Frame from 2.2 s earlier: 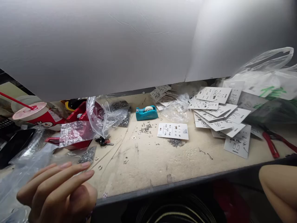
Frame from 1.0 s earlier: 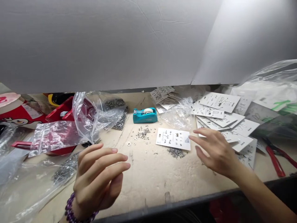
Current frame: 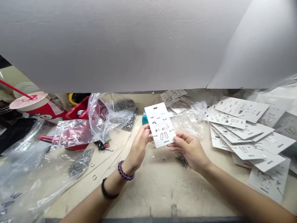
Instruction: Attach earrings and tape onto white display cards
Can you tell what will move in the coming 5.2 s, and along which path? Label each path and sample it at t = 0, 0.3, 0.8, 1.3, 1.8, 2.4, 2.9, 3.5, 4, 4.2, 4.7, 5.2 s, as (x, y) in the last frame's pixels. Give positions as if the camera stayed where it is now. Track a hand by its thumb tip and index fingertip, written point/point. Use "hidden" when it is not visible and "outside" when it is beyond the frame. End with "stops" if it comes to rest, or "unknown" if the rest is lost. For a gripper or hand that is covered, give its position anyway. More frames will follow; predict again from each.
white earring display card: (160, 125) (155, 139) (165, 158) (164, 160) (165, 155) (165, 155) (165, 155) (166, 156) (165, 159) (166, 157) (181, 122) (214, 125)
left hand: (148, 128)/(154, 123) (145, 131)/(152, 129) (155, 160)/(155, 156) (150, 154)/(153, 157) (149, 153)/(154, 152) (150, 156)/(156, 154) (149, 157)/(155, 155) (148, 159)/(153, 157) (153, 156)/(160, 157) (155, 156)/(158, 157) (149, 145)/(142, 128) (151, 144)/(155, 136)
right hand: (175, 138)/(170, 137) (170, 152)/(167, 152) (186, 149)/(183, 146) (187, 152)/(185, 149) (186, 151)/(184, 148) (186, 151)/(184, 148) (187, 155)/(185, 151) (192, 158)/(188, 159) (191, 161)/(186, 162) (190, 158)/(185, 159) (204, 139)/(204, 131) (234, 150)/(234, 142)

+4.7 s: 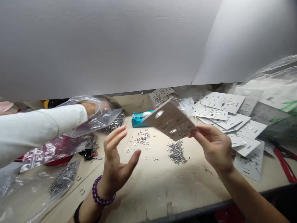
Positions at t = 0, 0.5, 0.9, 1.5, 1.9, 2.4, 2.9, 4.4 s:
white earring display card: (170, 120) (202, 120) (204, 135) (241, 129) stops
white earring display card: (161, 95) (161, 95) (161, 95) (161, 95) (160, 96) (151, 126) (126, 123) (146, 130)
left hand: (139, 149)/(129, 132) (142, 147)/(144, 138) (142, 149)/(149, 148) (141, 151)/(148, 152) (140, 153)/(148, 155) (142, 148)/(146, 137) (121, 136)/(123, 129) (139, 143)/(143, 133)
right hand: (192, 135)/(191, 128) (220, 141)/(219, 134) (232, 156)/(239, 161) (259, 126)/(267, 111) (171, 94)/(170, 94) (173, 136)/(166, 127) (158, 138)/(155, 137) (170, 139)/(168, 141)

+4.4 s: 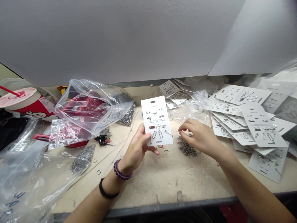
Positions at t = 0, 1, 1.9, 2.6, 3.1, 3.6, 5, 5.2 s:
white earring display card: (157, 121) (124, 122) (123, 124) (114, 119) (119, 122) (233, 134) (279, 125) (267, 124)
left hand: (152, 132)/(154, 123) (135, 131)/(143, 116) (133, 129)/(142, 115) (126, 123)/(132, 113) (126, 126)/(138, 117) (176, 168)/(182, 153) (178, 169)/(185, 170) (178, 171)/(185, 171)
right hand: (181, 131)/(179, 133) (188, 114)/(184, 114) (205, 109)/(199, 109) (148, 107)/(149, 108) (144, 102)/(146, 104) (241, 144)/(240, 137) (279, 126)/(276, 117) (289, 124)/(286, 117)

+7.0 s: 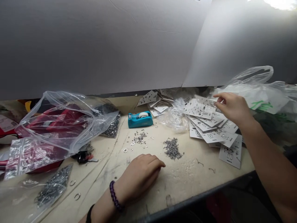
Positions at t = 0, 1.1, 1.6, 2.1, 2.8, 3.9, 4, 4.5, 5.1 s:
white earring display card: (207, 103) (152, 152) (148, 156) (148, 156) (148, 156) (148, 156) (148, 156) (150, 146) (154, 135)
piece of clear tape: hidden hidden hidden hidden (129, 117) (148, 139) hidden hidden hidden
left hand: (159, 169)/(166, 169) (137, 143)/(139, 145) (136, 111)/(134, 114) unknown
right hand: (212, 102)/(211, 98) (155, 139)/(154, 135) (144, 121)/(142, 106) (146, 121)/(143, 107) (145, 121)/(142, 108) (149, 138)/(150, 140) (153, 137)/(155, 140) (159, 157)/(159, 159) (161, 120)/(163, 113)

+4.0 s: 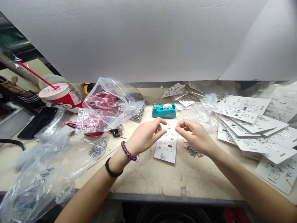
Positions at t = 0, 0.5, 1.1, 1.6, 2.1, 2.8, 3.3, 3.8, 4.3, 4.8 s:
white earring display card: (166, 146) (169, 136) (175, 127) (178, 130) (180, 127) (178, 130) (176, 132) (171, 143) (171, 149) (174, 135)
left hand: (166, 131)/(164, 127) (166, 147)/(161, 143) (175, 136)/(170, 127) (179, 128)/(175, 126) (181, 127)/(177, 126) (179, 126)/(175, 125) (178, 130)/(174, 129) (180, 132)/(179, 129) (178, 135)/(177, 129) (175, 128)/(174, 124)
right hand: (177, 128)/(177, 131) (180, 148)/(179, 150) (187, 112)/(190, 105) (190, 118)/(200, 108) (192, 118)/(202, 109) (189, 121)/(200, 109) (188, 121)/(199, 110) (186, 124)/(193, 110) (180, 128)/(185, 113) (189, 121)/(188, 116)

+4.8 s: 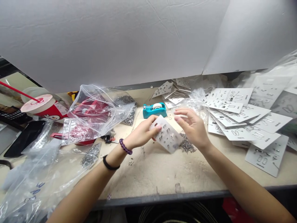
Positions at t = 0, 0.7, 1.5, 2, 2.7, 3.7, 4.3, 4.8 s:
white earring display card: (166, 134) (161, 131) (161, 131) (160, 131) (159, 130) (159, 131) (162, 128) (162, 130)
left hand: (163, 128)/(163, 123) (156, 130)/(154, 127) (159, 133)/(154, 128) (159, 133)/(154, 128) (159, 130)/(152, 126) (159, 131)/(152, 128) (156, 128)/(151, 124) (159, 131)/(152, 127)
right hand: (175, 119)/(174, 114) (163, 129)/(163, 130) (163, 129)/(162, 130) (163, 130)/(162, 130) (163, 131)/(163, 133) (160, 131)/(162, 133) (165, 126)/(175, 113) (161, 131)/(172, 111)

